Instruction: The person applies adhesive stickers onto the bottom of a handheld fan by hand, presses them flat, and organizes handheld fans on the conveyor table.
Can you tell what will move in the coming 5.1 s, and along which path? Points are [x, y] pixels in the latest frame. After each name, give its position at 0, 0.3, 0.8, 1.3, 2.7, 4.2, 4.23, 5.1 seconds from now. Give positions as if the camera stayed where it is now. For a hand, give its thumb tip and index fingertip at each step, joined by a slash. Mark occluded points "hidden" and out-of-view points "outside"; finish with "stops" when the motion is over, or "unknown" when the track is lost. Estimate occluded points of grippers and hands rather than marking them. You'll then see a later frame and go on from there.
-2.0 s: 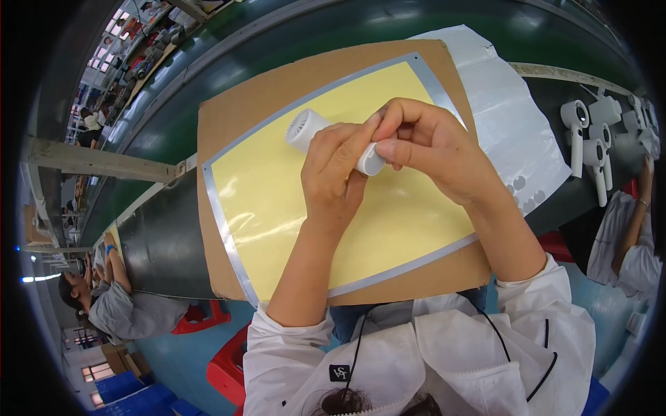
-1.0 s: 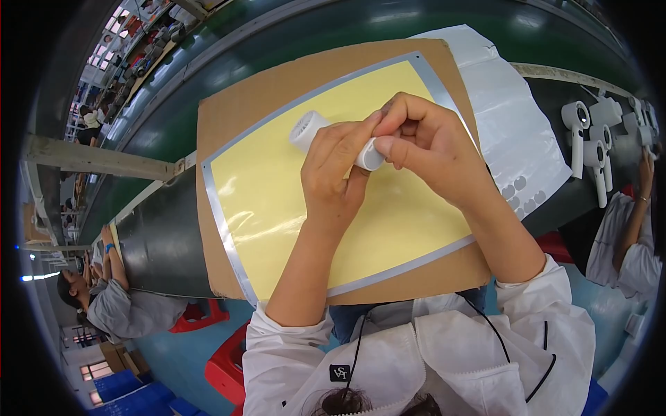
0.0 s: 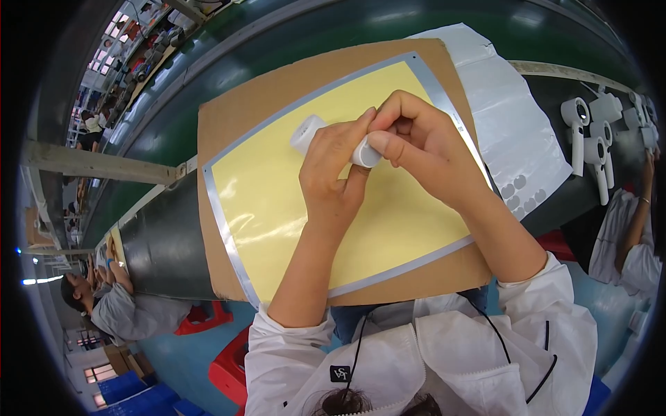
white handheld fan: [333, 142] [332, 142] [336, 140] [334, 142] [357, 158] [340, 180] [333, 180] [344, 182]
left hand: [371, 150]/[374, 114] [373, 149]/[373, 112] [366, 147]/[370, 109] [364, 153]/[372, 114] [380, 162]/[364, 135] [344, 175]/[355, 158] [331, 178]/[349, 158] [326, 184]/[359, 169]
right hand: [372, 141]/[381, 135] [370, 148]/[379, 134] [365, 156]/[376, 132] [366, 151]/[381, 134] [361, 184]/[338, 147] [356, 184]/[337, 174] [346, 188]/[328, 180] [353, 184]/[339, 191]

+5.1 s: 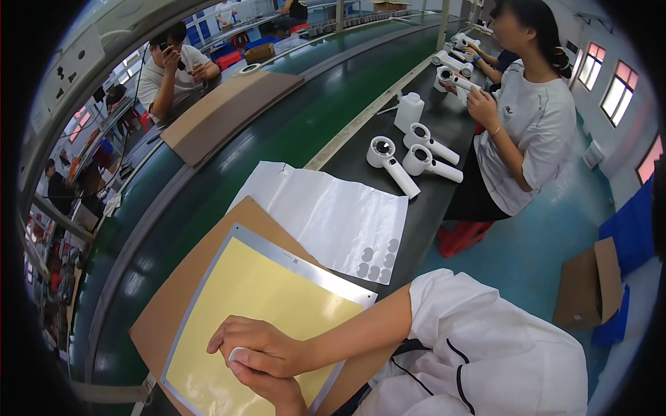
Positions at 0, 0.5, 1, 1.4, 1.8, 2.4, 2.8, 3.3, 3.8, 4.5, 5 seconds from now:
white handheld fan: [239, 355] [239, 363] [253, 357] [255, 359] [247, 332] [239, 335] [239, 338] [242, 337] [239, 335] stops
left hand: [231, 361]/[247, 338] [234, 362]/[248, 343] [235, 362]/[251, 331] [244, 361]/[259, 332] [257, 344]/[238, 307] [253, 339]/[227, 310] [255, 335]/[232, 316] [253, 327]/[234, 318] [249, 324]/[235, 319] stops
right hand: [239, 356]/[240, 361] [240, 356]/[235, 361] [248, 349]/[241, 363] [248, 352]/[246, 365] [235, 308]/[229, 342] [242, 323]/[220, 339] [247, 334]/[223, 343] [249, 331]/[218, 341] [247, 334]/[214, 336] [250, 337]/[215, 338] [246, 331]/[209, 336]

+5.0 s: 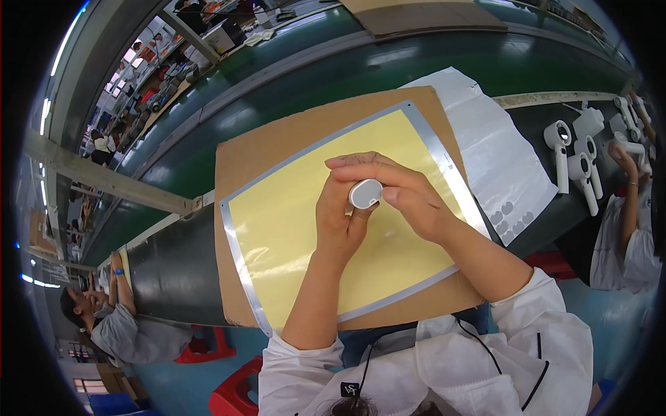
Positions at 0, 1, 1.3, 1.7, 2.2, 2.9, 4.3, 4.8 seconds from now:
white handheld fan: [364, 194] [364, 206] [365, 204] [361, 201] [361, 198] [358, 196] [344, 197] [320, 209]
left hand: [375, 194]/[364, 179] [369, 218]/[373, 193] [372, 218]/[374, 192] [365, 212]/[369, 190] [364, 209]/[368, 191] [360, 206]/[360, 186] [373, 203]/[362, 183] [343, 197]/[328, 203]
right hand: [388, 196]/[341, 178] [382, 210]/[354, 195] [384, 209]/[357, 197] [379, 207]/[349, 195] [379, 206]/[347, 193] [370, 203]/[346, 195] [363, 211]/[353, 182] [339, 228]/[327, 216]

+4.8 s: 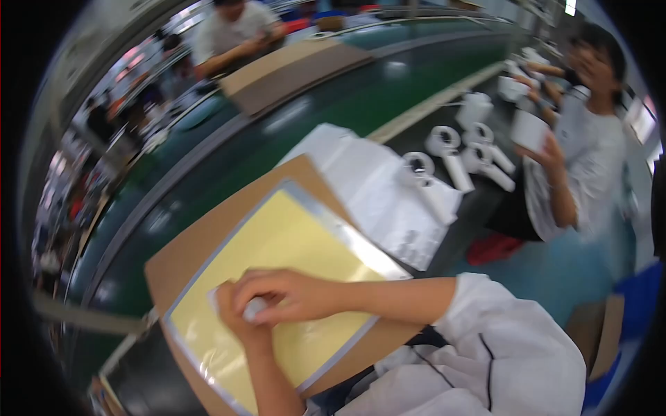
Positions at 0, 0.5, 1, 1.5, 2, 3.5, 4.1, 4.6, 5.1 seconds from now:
white handheld fan: [241, 305] [247, 301] [245, 298] [248, 293] [240, 293] [246, 290] [243, 293] [245, 289] [242, 295]
left hand: [260, 286]/[249, 295] [249, 288]/[245, 291] [241, 285]/[242, 292] [263, 287]/[256, 293] [269, 277]/[262, 287] [255, 281]/[249, 291] [254, 282]/[246, 294] [244, 283]/[245, 289] [270, 289]/[262, 289]
right hand: [260, 318]/[246, 311] [257, 316]/[251, 313] [257, 317]/[250, 310] [269, 316]/[259, 309] [272, 314]/[265, 312] [261, 316]/[262, 318] [257, 316]/[255, 319] [257, 313]/[253, 312] [269, 318]/[265, 312]

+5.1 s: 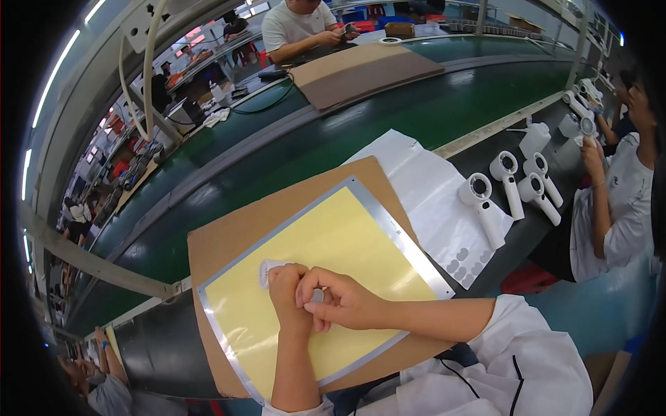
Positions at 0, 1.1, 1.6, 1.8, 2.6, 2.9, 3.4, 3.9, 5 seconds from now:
white handheld fan: [286, 282] [293, 278] [288, 271] [289, 268] [287, 268] [291, 269] [301, 239] [324, 248] [329, 279]
left hand: [314, 280]/[307, 279] [341, 276]/[326, 268] [334, 266]/[324, 263] [334, 264]/[324, 260] [335, 266]/[324, 262] [337, 277]/[319, 259] [318, 265]/[300, 246] [302, 261]/[285, 244] [345, 274]/[347, 277]
right hand: [309, 308]/[308, 302] [327, 292]/[327, 284] [328, 286]/[332, 278] [328, 287]/[330, 274] [328, 287]/[332, 282] [323, 290]/[320, 282] [331, 242]/[324, 233] [359, 250]/[349, 243] [478, 229]/[486, 216]

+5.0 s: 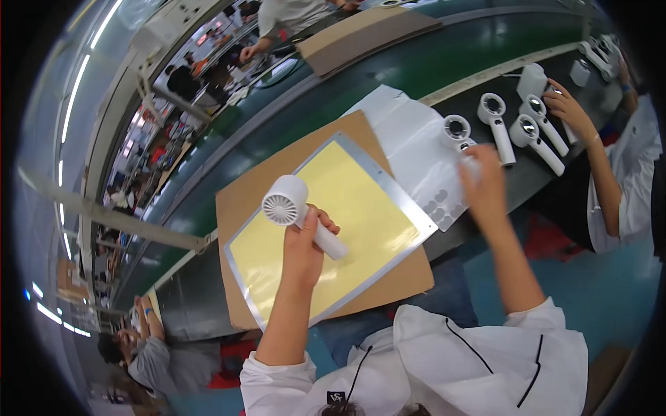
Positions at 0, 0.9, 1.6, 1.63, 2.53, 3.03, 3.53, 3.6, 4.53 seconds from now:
white handheld fan: [301, 215] [255, 273] [227, 364] [230, 371] [278, 404] [209, 358] [184, 296] [183, 300] hidden
white handheld fan: [463, 146] [479, 69] [128, 244] [121, 257] [182, 284] [180, 294] hidden hidden hidden
white sheet with gray stickers: [414, 151] [459, 109] [205, 273] [197, 279] [193, 302] stops
left hand: [313, 211]/[318, 215] [258, 271]/[263, 269] [231, 367]/[232, 357] [233, 373]/[234, 364] [279, 402]/[280, 398] [209, 357]/[210, 350] [205, 288]/[198, 280] [206, 276]/[197, 269] [291, 165]/[285, 148]
right hand: [451, 172]/[458, 159] [483, 82]/[478, 58] [154, 262]/[145, 241] [145, 272]/[138, 253] [181, 293]/[187, 282] [186, 294]/[186, 279] [239, 244]/[229, 232] [255, 239]/[246, 225] [534, 158]/[545, 117]

